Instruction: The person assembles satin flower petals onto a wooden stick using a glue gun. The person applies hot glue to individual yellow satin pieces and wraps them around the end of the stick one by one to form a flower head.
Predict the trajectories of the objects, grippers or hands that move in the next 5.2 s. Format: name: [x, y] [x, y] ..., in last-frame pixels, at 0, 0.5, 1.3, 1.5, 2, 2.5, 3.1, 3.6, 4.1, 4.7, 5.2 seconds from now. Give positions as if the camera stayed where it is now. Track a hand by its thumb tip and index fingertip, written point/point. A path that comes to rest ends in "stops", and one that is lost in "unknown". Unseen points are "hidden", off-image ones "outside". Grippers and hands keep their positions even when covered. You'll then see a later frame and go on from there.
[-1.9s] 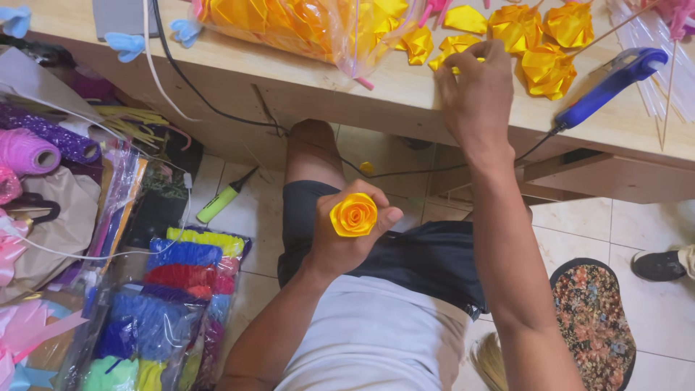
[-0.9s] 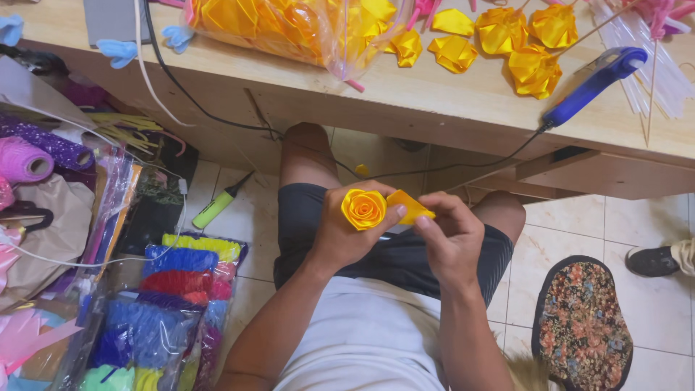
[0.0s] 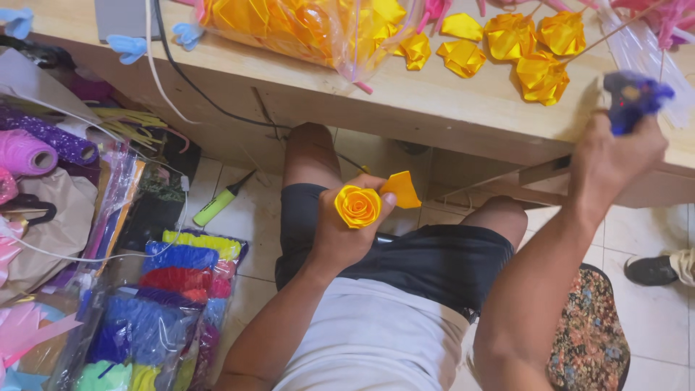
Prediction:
yellow satin rose on a wooden stick: [357, 206] [360, 209] [350, 210] [347, 209] [336, 214] [359, 221] [363, 219] [384, 231] [412, 261] [439, 215] [606, 203]
blue hot glue gun: [632, 100] [484, 223] [463, 232] [464, 236] [499, 208] [643, 91] [608, 97] [604, 102] stops
yellow satin petal: [402, 190] [405, 190] [396, 186] [393, 184] [395, 193] [415, 210] [417, 214] [427, 242] [414, 286] [419, 268] [397, 222]
left hand: [395, 199]/[389, 189] [395, 199]/[392, 191] [388, 197]/[385, 188] [387, 195]/[380, 189] [386, 203]/[380, 192] [409, 218]/[405, 212] [410, 223]/[406, 211] [417, 248]/[412, 234] [405, 280]/[398, 272] [411, 266]/[405, 264] [393, 217]/[398, 214]
right hand: [602, 93]/[607, 94] [455, 235]/[453, 237] [446, 241]/[449, 250] [450, 250]/[452, 253] [483, 220]/[483, 218] [613, 104]/[618, 103] [561, 114]/[605, 105] [592, 156]/[627, 145] [413, 249]/[417, 250] [405, 242]/[415, 238] [550, 216]/[544, 213]

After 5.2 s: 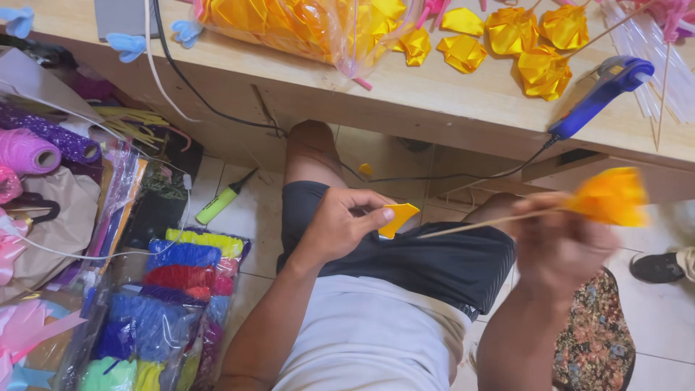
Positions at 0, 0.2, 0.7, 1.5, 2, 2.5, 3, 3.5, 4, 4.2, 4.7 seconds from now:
yellow satin rose on a wooden stick: [608, 198] [471, 210] [434, 217] [425, 209] [422, 208] [410, 209] [419, 220] [413, 233] [409, 242] [403, 250] [400, 246]
left hand: [394, 213]/[398, 210] [393, 207]/[393, 208] [402, 212]/[403, 209] [405, 223]/[406, 209] [409, 235]/[407, 200] [405, 229]/[382, 197] [408, 272]/[399, 190] [413, 253]/[400, 210] [433, 293]/[439, 215] [440, 281]/[437, 239] [436, 306]/[434, 232]
right hand: [551, 212]/[546, 209] [437, 217]/[441, 215] [420, 226]/[419, 224] [419, 225]/[410, 224] [415, 225]/[405, 226] [408, 232]/[402, 225] [411, 239]/[408, 232] [408, 253]/[405, 246] [403, 270]/[405, 250] [419, 274]/[403, 252] [396, 269]/[401, 252]

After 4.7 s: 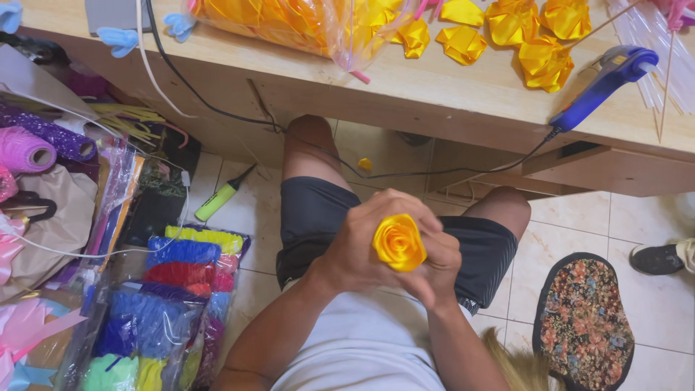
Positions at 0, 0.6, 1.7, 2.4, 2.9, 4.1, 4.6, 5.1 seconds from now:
yellow satin rose on a wooden stick: [399, 242] [417, 232] [359, 221] [384, 217] [360, 203] [354, 200] [352, 198] [341, 195]
blue hot glue gun: [606, 85] [606, 85] [606, 85] [606, 85] [606, 85] [457, 232] [454, 233] [448, 246]
yellow satin petal: [462, 41] [462, 41] [472, 30] [439, 209] [404, 196] [396, 190] [394, 187] [386, 181]
left hand: [435, 304]/[433, 229] [317, 259]/[383, 201] [402, 233]/[381, 222] [425, 232]/[417, 214] [395, 203]/[390, 193] [393, 195]/[384, 183] [390, 192]/[383, 181] [382, 187]/[373, 178]
right hand: [394, 265]/[399, 248] [400, 240]/[408, 238] [476, 38]/[478, 33] [455, 205]/[449, 207] [616, 86]/outside [431, 235]/[436, 235] [433, 242]/[438, 246] [431, 248]/[437, 259]

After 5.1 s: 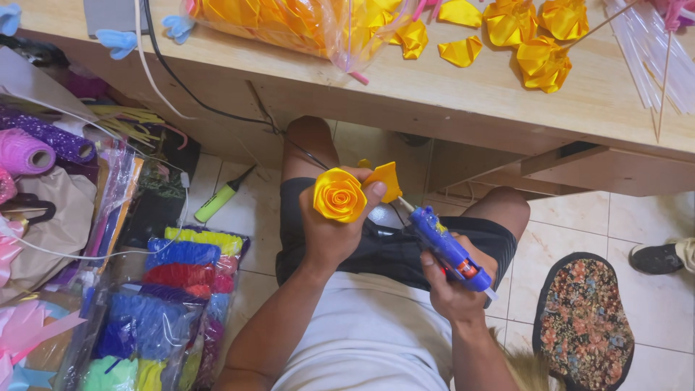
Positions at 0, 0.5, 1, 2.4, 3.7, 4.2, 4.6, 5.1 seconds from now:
yellow satin rose on a wooden stick: [339, 195] [336, 200] [365, 217] [391, 237] [643, 232] [452, 224] [435, 222] [441, 220]
blue hot glue gun: [446, 245] [494, 203] [640, 69] [606, 75] stops
yellow satin petal: [383, 181] [384, 188] [411, 211] [427, 264] [405, 224] [408, 211] [403, 214] [398, 212]
left hand: [380, 187]/[371, 178] [380, 193]/[371, 182] [407, 215]/[399, 207] [423, 268]/[419, 255] [397, 223]/[406, 212] [399, 219]/[395, 207] [404, 212]/[399, 207] [398, 208]/[392, 203]
right hand: [430, 248]/[436, 259] [473, 210]/[489, 210] [607, 87]/[609, 73] [470, 207]/[478, 161] [684, 245]/[675, 236] [427, 225]/[437, 223] [420, 222]/[424, 221] [430, 222]/[432, 215]

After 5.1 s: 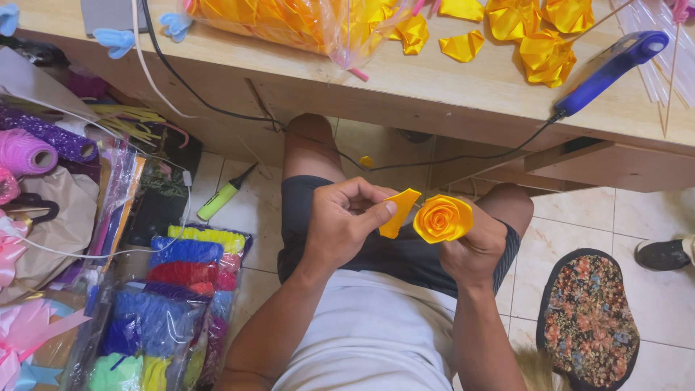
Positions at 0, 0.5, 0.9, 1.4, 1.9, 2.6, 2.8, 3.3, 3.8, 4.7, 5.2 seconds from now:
yellow satin rose on a wooden stick: [442, 218] [440, 226] [429, 224] [426, 216] [428, 209] [427, 213] [425, 210] [419, 219] [410, 248] [369, 213] [377, 233]
yellow satin petal: [462, 46] [462, 46] [462, 46] [462, 46] [462, 46] [462, 46] [462, 46] [462, 46] [462, 46] [454, 44] [448, 172]
left hand: [398, 207]/[392, 201] [398, 207]/[391, 202] [402, 211]/[397, 207] [396, 218]/[402, 205] [415, 239]/[405, 201] [412, 231]/[399, 192] [419, 246]/[404, 191] [416, 246]/[399, 187] [444, 283]/[451, 231] [410, 227]/[392, 207] [412, 230]/[411, 215]
right hand: [431, 220]/[433, 213] [422, 224]/[426, 220] [419, 231]/[420, 221] [420, 225]/[414, 219] [421, 226]/[418, 218] [422, 234]/[420, 225] [421, 234]/[421, 224] [411, 242]/[414, 233] [427, 270]/[421, 256] [416, 107]/[453, 43] [455, 169]/[466, 156]

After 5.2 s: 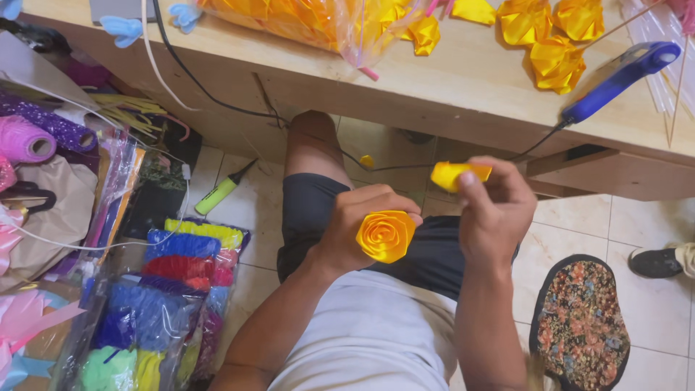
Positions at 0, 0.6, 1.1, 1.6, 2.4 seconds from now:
yellow satin rose on a wooden stick: [386, 235] [378, 229] [378, 222] [375, 210] [363, 210]
blue hot glue gun: [620, 78] [620, 78] [656, 90] [497, 228] [471, 234]
yellow satin petal: [458, 175] [425, 205] [424, 201] [418, 189] [408, 184]
left hand: [420, 232]/[420, 217] [417, 220]/[411, 208] [414, 218]/[407, 204] [406, 199]/[403, 199] [398, 197]/[395, 195]
right hand: [464, 173]/[474, 160] [558, 165]/[576, 168] [610, 77]/[626, 91] [470, 248]/[469, 236] [454, 243]/[461, 250]

